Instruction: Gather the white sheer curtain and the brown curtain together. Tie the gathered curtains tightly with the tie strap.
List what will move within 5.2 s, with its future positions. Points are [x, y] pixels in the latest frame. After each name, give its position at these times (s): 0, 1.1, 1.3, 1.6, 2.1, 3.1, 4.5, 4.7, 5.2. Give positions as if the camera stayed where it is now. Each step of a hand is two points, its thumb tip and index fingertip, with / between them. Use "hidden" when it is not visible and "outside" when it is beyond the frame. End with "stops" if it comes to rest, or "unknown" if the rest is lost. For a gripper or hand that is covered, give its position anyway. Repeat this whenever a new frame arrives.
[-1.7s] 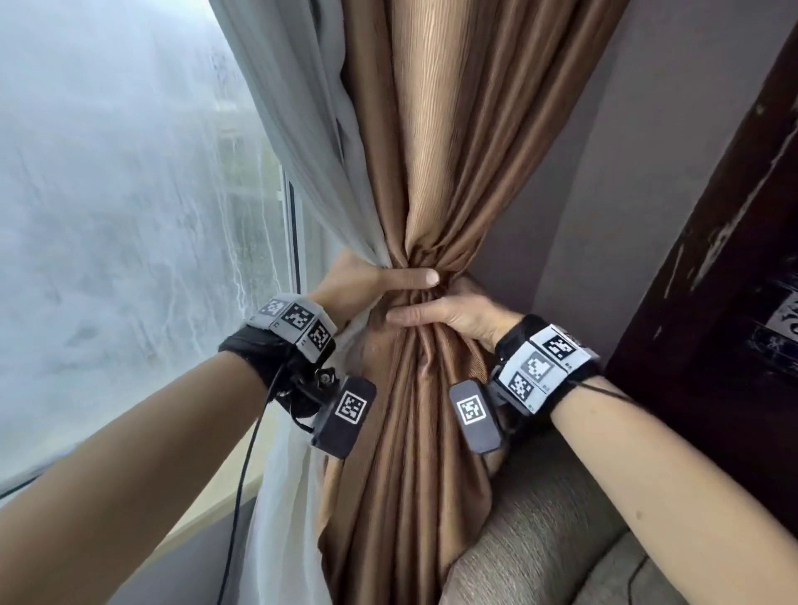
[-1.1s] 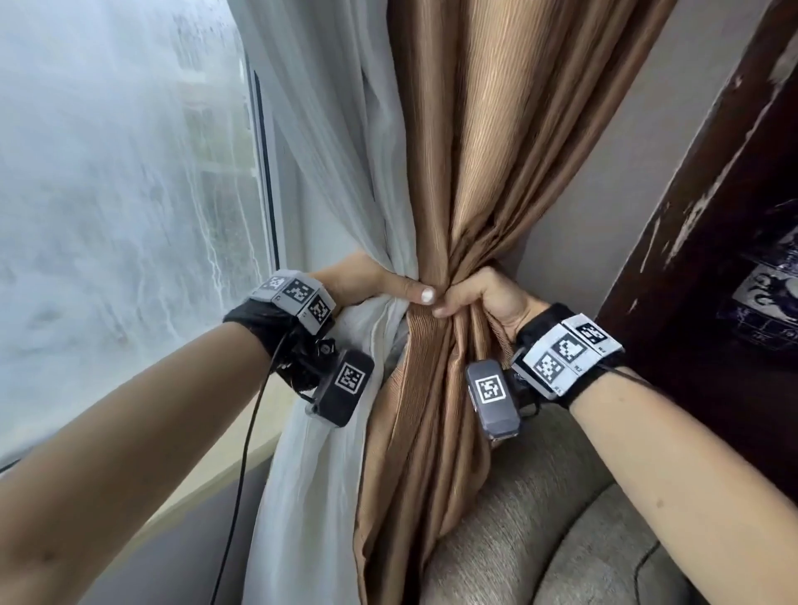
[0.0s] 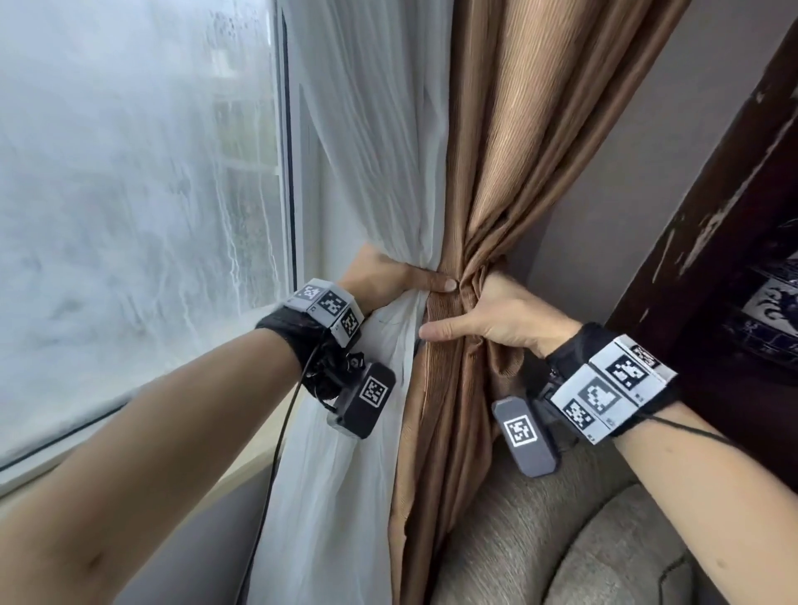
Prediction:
brown curtain: [474, 256] [484, 257] [482, 255] [479, 251] [480, 249] [471, 261] [433, 275] [425, 266] [426, 259]
white sheer curtain: [401, 225] [408, 229] [407, 227] [403, 222] [406, 220] [402, 230] [356, 229] [349, 219] [347, 230]
brown tie strap: [424, 399] [453, 418] [458, 417] [459, 413] [453, 409] [434, 390] [365, 396] [347, 394] [355, 377]
left hand: [463, 290]/[441, 255] [459, 273]/[431, 246] [459, 269]/[427, 240] [461, 271]/[432, 243] [456, 274]/[436, 245] [459, 281]/[443, 276] [358, 345]/[378, 324] [365, 296]/[383, 299] [358, 323]/[370, 316]
right hand: [415, 332]/[439, 274] [472, 336]/[458, 329] [479, 324]/[481, 316] [475, 324]/[498, 294] [462, 319]/[470, 273] [433, 336]/[431, 293] [409, 325]/[398, 295] [405, 320]/[390, 297] [398, 311]/[388, 292]

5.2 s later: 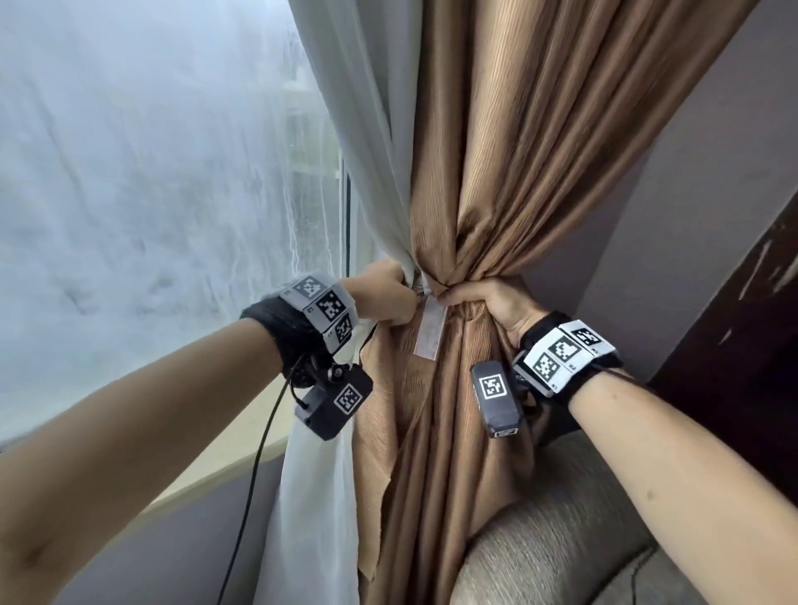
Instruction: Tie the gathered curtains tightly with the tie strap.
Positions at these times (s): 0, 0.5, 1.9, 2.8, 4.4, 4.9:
brown curtain: [464, 256] [473, 258] [506, 268] [496, 255] hidden hidden
white sheer curtain: [390, 225] [382, 232] [407, 246] [379, 246] hidden hidden
brown tie strap: [387, 362] [370, 315] [413, 330] [392, 319] hidden hidden
left hand: [394, 313]/[405, 307] [354, 303]/[350, 254] [366, 275]/[361, 280] [347, 328]/[334, 291] unknown
right hand: [433, 304]/[426, 287] [443, 301]/[434, 294] [469, 323]/[459, 306] [459, 311]/[452, 291] unknown

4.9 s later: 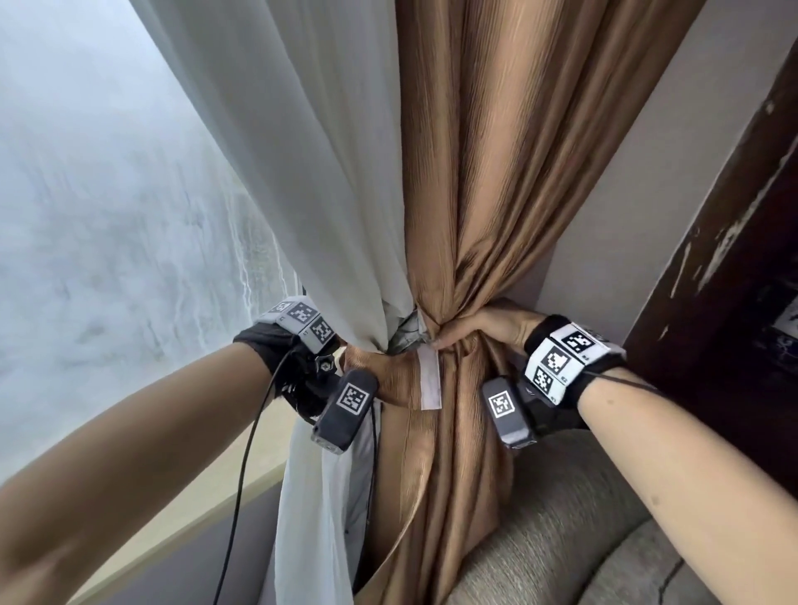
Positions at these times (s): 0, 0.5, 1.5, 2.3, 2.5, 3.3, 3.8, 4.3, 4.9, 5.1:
brown curtain: hidden [459, 280] [472, 249] [482, 247] [490, 254] [471, 244] [472, 256] [496, 275] [515, 281] [510, 284]
white sheer curtain: hidden [376, 273] [390, 213] [383, 199] [394, 204] [399, 206] [406, 225] [431, 254] [443, 258] [444, 255]
brown tie strap: hidden [393, 357] [402, 349] [542, 316] [554, 325] [419, 321] [414, 316] [439, 332] [452, 322] [449, 314]

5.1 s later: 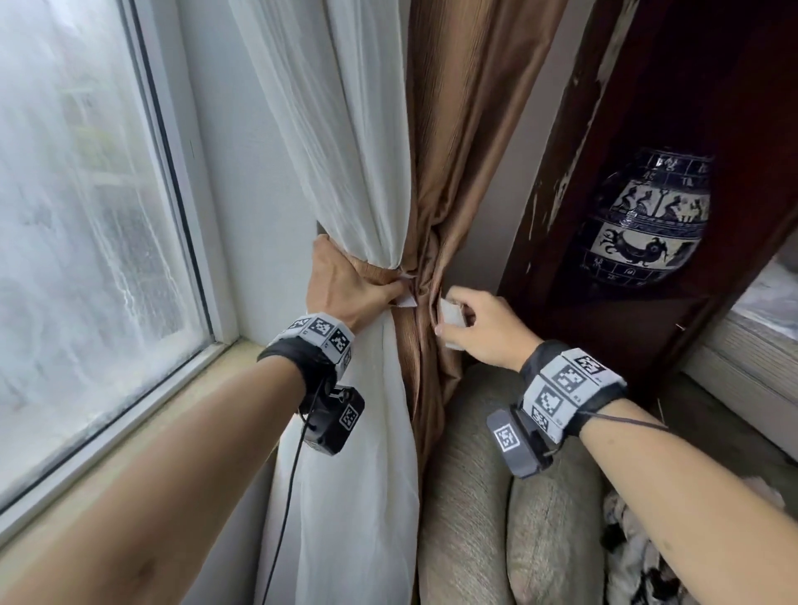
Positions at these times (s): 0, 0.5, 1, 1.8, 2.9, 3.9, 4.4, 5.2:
brown curtain: [433, 243] [439, 248] [434, 242] [433, 249] [417, 236] [397, 255] [405, 251] [402, 243]
white sheer curtain: [368, 225] [377, 235] [369, 236] [374, 242] [348, 234] [340, 251] [344, 249] [340, 238]
brown tie strap: [384, 281] [390, 288] [385, 294] [381, 301] [395, 289] [371, 307] stops
left hand: [409, 276]/[341, 245] [416, 287]/[348, 253] [410, 295]/[351, 248] [404, 337]/[351, 243] [382, 261]/[336, 254] [384, 316]/[353, 295] [332, 316]/[337, 320] [330, 295]/[335, 304]
right hand: [436, 327]/[444, 322] [418, 293]/[421, 310] [424, 289]/[421, 309] [404, 293]/[406, 315] [373, 309]/[403, 341] [417, 310]/[407, 314] [431, 297]/[423, 307] [415, 301]/[406, 305]

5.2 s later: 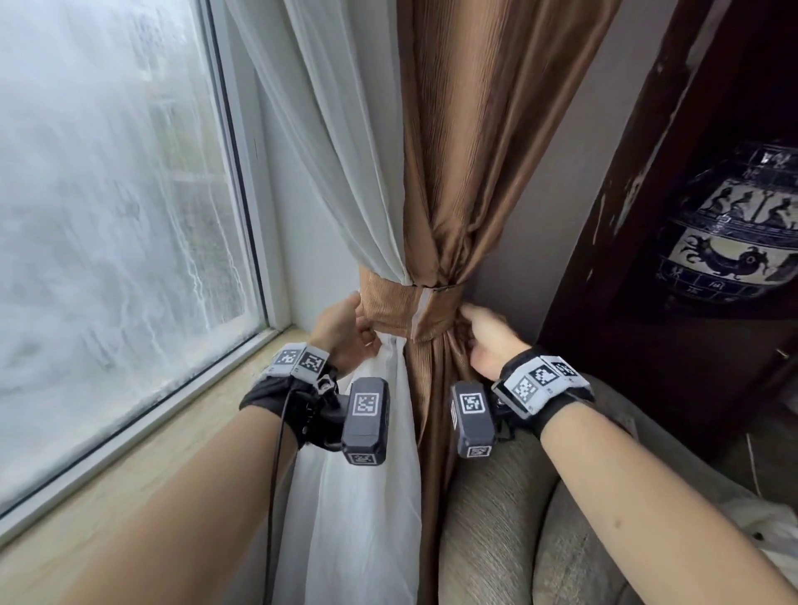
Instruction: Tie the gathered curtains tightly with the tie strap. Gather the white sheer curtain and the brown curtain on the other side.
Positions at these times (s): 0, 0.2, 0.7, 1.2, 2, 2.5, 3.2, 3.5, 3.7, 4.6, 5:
left hand: [367, 298]/[370, 306] [364, 299]/[358, 310] [357, 292]/[358, 308] [330, 324]/[335, 326] unknown
right hand: [452, 309]/[443, 312] [459, 315]/[449, 317] [468, 306]/[451, 313] [477, 322]/[476, 328] unknown

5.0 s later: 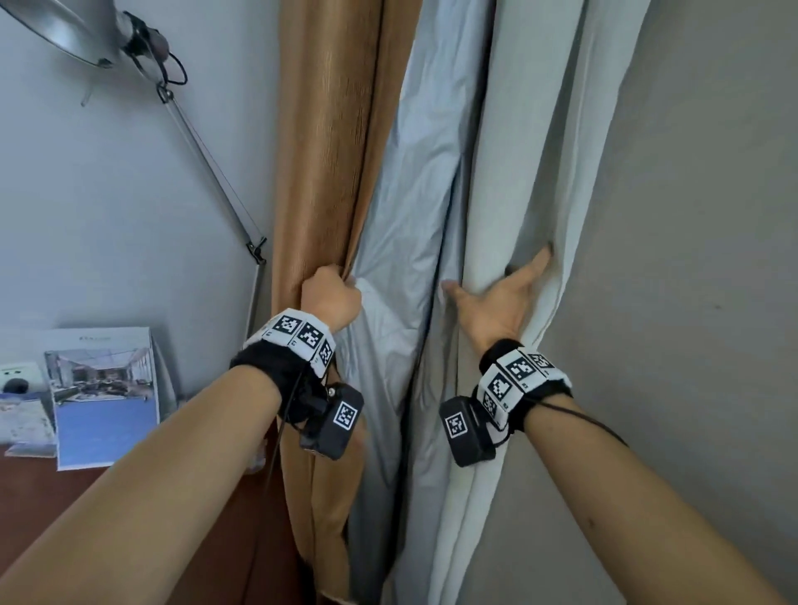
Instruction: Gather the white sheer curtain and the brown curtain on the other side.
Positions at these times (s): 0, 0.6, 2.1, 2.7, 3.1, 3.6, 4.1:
brown curtain with silver lining: [327, 243] [315, 221] [307, 228] stops
white sheer curtain: [511, 250] [456, 257] [426, 254] [406, 264] [415, 270] [428, 266] [442, 270]
left hand: [347, 275]/[344, 280] [369, 245]/[377, 235] [402, 265]/[403, 271] [376, 260]/[389, 273] [406, 268]/[396, 270] [432, 254]/[425, 273] [480, 297]/[450, 280]
right hand: [447, 278]/[547, 248] [396, 275]/[427, 267] [385, 294]/[406, 290] [412, 296]/[393, 288] [443, 302]/[433, 289] [400, 306]/[385, 288] [428, 303]/[403, 291]

